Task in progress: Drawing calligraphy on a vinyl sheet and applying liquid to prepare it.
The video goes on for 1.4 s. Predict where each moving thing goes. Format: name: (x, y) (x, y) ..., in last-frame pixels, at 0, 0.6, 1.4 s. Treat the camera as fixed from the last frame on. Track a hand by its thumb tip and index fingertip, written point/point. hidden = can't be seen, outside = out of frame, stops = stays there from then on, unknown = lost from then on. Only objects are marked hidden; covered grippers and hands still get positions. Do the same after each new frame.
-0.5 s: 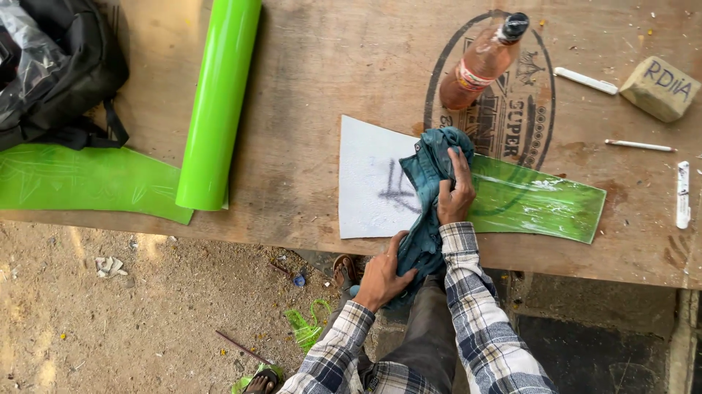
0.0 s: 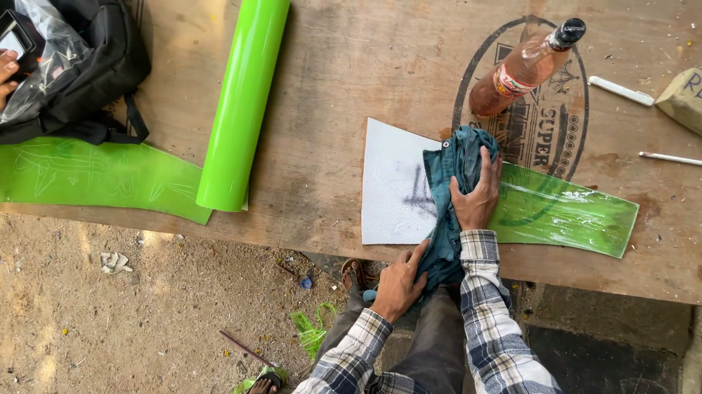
teal cloth rag: (453, 208) (414, 193) (388, 191)
white backing paper sheet: (395, 184) (385, 190) (376, 187)
left hand: (426, 276)/(422, 236) (406, 262)/(399, 221) (370, 240)/(351, 206)
right hand: (451, 177)/(485, 146) (421, 155)/(430, 118) (385, 142)/(375, 107)

